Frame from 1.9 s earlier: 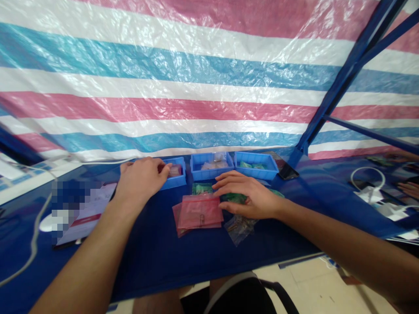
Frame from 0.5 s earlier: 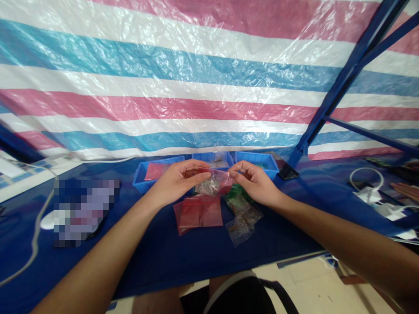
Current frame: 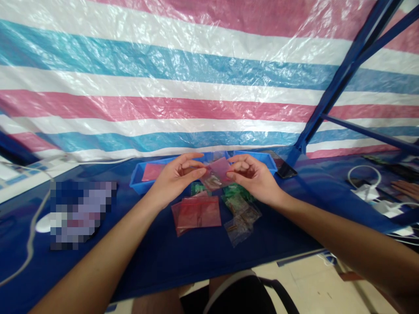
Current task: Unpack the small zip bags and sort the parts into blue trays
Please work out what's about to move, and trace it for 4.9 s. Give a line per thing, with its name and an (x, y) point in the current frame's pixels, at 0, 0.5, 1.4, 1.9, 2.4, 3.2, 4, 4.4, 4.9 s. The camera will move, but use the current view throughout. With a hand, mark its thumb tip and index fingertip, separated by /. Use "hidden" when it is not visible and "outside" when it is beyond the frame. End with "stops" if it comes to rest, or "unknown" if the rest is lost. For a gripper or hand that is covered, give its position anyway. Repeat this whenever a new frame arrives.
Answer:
pink zip bag of parts: (216, 174) (216, 175) (214, 169) (225, 170) (219, 171) (222, 172) (154, 171) (161, 172) (161, 172)
left hand: (207, 171)/(204, 158) (212, 174)/(211, 173) (211, 169)/(213, 174) (211, 173)/(212, 162) (215, 173)/(214, 173) (220, 182)/(212, 175) (143, 173)/(152, 168) (133, 156)/(144, 153) (164, 165)/(159, 174)
right hand: (228, 176)/(231, 164) (225, 183)/(225, 174) (235, 165)/(237, 159) (231, 169)/(236, 171) (234, 166)/(232, 164) (233, 168)/(233, 167) (232, 165)/(232, 171) (228, 176)/(228, 179) (219, 233)/(214, 225)

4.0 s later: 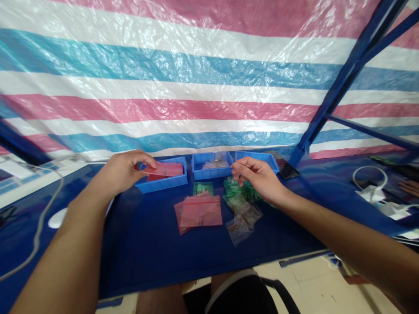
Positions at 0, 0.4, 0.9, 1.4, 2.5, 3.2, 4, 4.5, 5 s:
pink zip bag of parts: (202, 211) (202, 211) (200, 212) (210, 189) (222, 169) (225, 167) (216, 171) (226, 167) (218, 176)
left hand: (147, 172)/(156, 168) (138, 156)/(148, 153) (168, 165)/(163, 174) (215, 194)/(216, 186) (223, 185)/(223, 174) (213, 170)/(217, 168) (217, 176)/(222, 170) (216, 176)/(216, 169) (210, 169)/(206, 158)
right hand: (234, 165)/(233, 171) (229, 175)/(229, 179) (221, 231)/(215, 224) (228, 182)/(227, 187) (228, 177)/(229, 172) (233, 169)/(238, 170) (231, 173)/(235, 157) (232, 171)/(237, 170) (227, 176)/(228, 179)

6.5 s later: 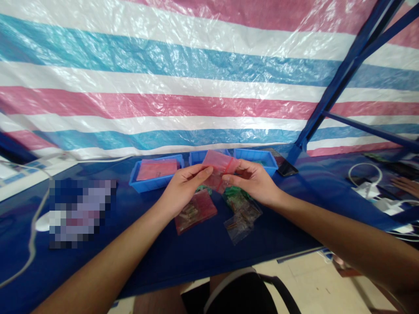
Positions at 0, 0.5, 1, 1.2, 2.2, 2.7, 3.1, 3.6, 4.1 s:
pink zip bag of parts: (218, 170) (220, 166) (218, 173) (219, 174) (205, 164) (168, 166) (159, 168) stops
left hand: (214, 170)/(219, 170) (226, 184)/(224, 173) (219, 177)/(219, 170) (221, 181)/(220, 170) (202, 167)/(199, 159) (160, 166)/(156, 163) unknown
right hand: (225, 181)/(225, 172) (225, 178)/(220, 172) (224, 180)/(223, 175) (225, 178)/(227, 179) (227, 172)/(227, 162) (227, 173)/(226, 166) (221, 192)/(217, 187) (219, 226)/(212, 216) (220, 215)/(209, 217)

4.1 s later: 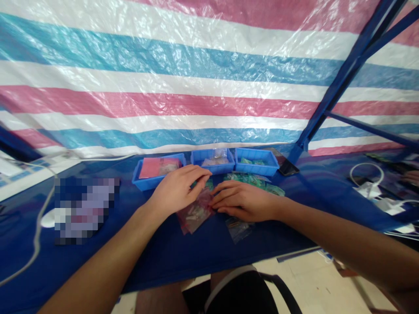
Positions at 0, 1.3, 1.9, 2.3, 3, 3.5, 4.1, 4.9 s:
pink zip bag of parts: (195, 211) (210, 176) (219, 175) (223, 170) (216, 166) (228, 163) (219, 167) (213, 167)
left hand: (208, 179)/(212, 176) (199, 170)/(207, 165) (217, 176)/(216, 178) (210, 166)/(208, 162) (213, 169)/(217, 169) (220, 177)/(219, 165) (216, 171)/(217, 170) (215, 170)/(215, 168)
right hand: (222, 213)/(211, 215) (228, 178)/(226, 161) (227, 179)/(226, 164) (229, 171)/(232, 171) (233, 167)/(232, 154) (233, 167)/(233, 165) (228, 175)/(228, 166) (232, 168)/(235, 156)

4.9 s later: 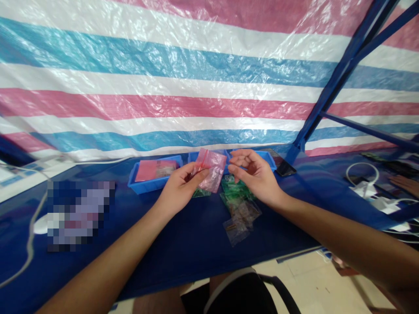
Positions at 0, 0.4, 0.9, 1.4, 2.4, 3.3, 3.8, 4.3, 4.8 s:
pink zip bag of parts: (209, 169) (218, 182) (154, 163) (156, 169) stops
pile of small green and clear zip bags: (240, 208) (240, 208) (240, 208) (240, 208) (247, 204) (218, 203) (211, 203) stops
left hand: (212, 172)/(212, 170) (220, 185)/(218, 168) (158, 160)/(160, 155) (164, 159)/(159, 165) (249, 256)/(261, 217) (220, 224)/(224, 182) (216, 201)/(222, 176) (210, 191)/(217, 185) (209, 188)/(215, 184)
right hand: (229, 170)/(232, 158) (226, 174)/(227, 168) (230, 165)/(230, 164) (225, 178)/(223, 177) (276, 224)/(266, 183) (225, 230)/(216, 193) (220, 214)/(207, 193) (227, 197)/(219, 195) (225, 194)/(213, 190)

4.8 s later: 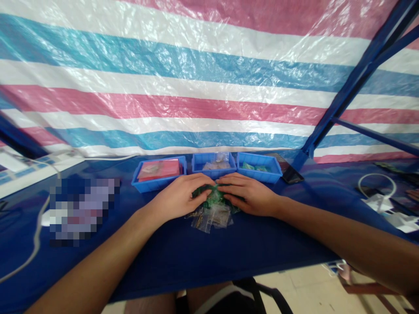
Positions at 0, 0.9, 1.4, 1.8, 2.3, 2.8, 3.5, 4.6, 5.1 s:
small green zip bag: (217, 189) (232, 174) (229, 180) (233, 180) (230, 176) (229, 176) (232, 180) (227, 174) (230, 177)
left hand: (211, 191)/(218, 187) (229, 185)/(237, 176) (227, 189)/(230, 170) (225, 188)/(234, 182) (227, 190)/(234, 176) (221, 182)/(226, 169) (224, 185)/(229, 178) (227, 186)/(229, 165) (223, 183)/(230, 178)
right hand: (228, 198)/(216, 193) (239, 172)/(237, 170) (234, 184)/(235, 176) (239, 175)/(232, 177) (237, 175)/(243, 188) (235, 184)/(236, 179) (243, 171)/(247, 184) (235, 176)/(240, 187) (237, 175)/(239, 187)

